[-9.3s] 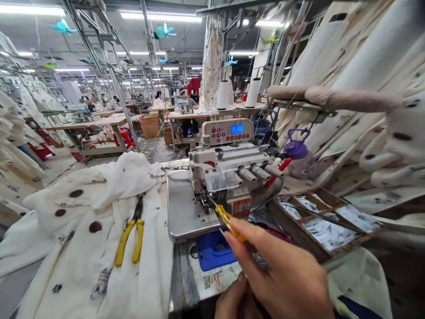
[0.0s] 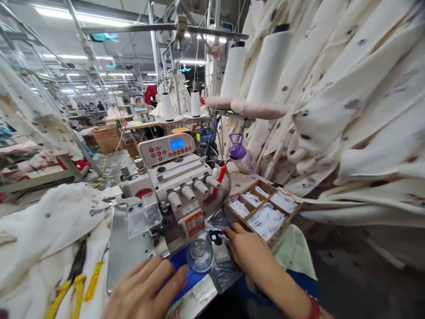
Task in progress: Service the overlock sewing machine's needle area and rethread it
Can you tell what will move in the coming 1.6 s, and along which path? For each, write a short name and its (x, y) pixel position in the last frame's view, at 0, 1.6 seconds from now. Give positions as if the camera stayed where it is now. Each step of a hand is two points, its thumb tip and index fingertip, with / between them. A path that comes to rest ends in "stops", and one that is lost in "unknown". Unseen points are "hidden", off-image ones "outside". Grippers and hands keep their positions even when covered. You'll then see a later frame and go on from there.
thread snips: (220, 233) (180, 277)
left hand: (176, 288)/(186, 273) (157, 283)/(161, 297)
right hand: (239, 236)/(228, 231) (203, 280)/(190, 268)

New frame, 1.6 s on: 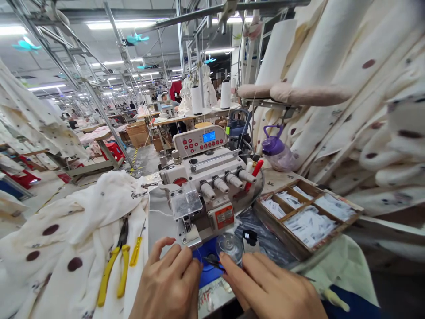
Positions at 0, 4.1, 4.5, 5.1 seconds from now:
white sewing thread: (198, 253) (175, 260) (158, 226) (174, 215)
left hand: (193, 263)/(197, 276) (173, 254)/(183, 260) (140, 230)/(150, 230) (164, 215)/(170, 209)

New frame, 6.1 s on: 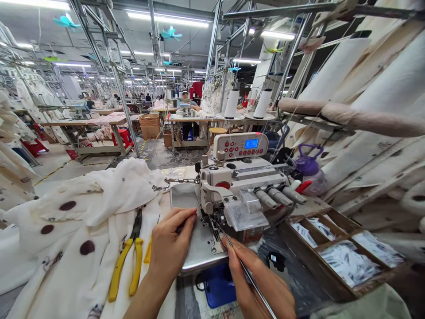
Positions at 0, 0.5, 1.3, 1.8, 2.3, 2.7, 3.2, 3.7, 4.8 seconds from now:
metal tweezers: (250, 278) (249, 277) (187, 211) (163, 186) (171, 194) (168, 201) (170, 201) (170, 207) (171, 209)
left hand: (194, 216)/(200, 212) (196, 215)/(202, 213) (187, 214)/(195, 208) (158, 207)/(161, 201) (163, 210)/(167, 205) (165, 211)/(169, 206) stops

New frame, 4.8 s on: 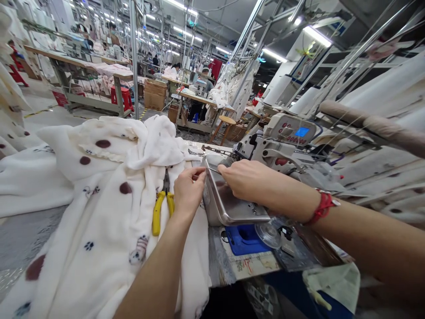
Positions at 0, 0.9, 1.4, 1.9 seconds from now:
metal tweezers: (215, 171) (216, 166) (298, 210) hidden
left hand: (204, 174)/(206, 170) (203, 175)/(205, 170) (225, 179)/(228, 170) (244, 192)/(248, 194)
right hand: (234, 179)/(225, 178) (227, 171)/(219, 169) (242, 189)/(243, 188) unknown

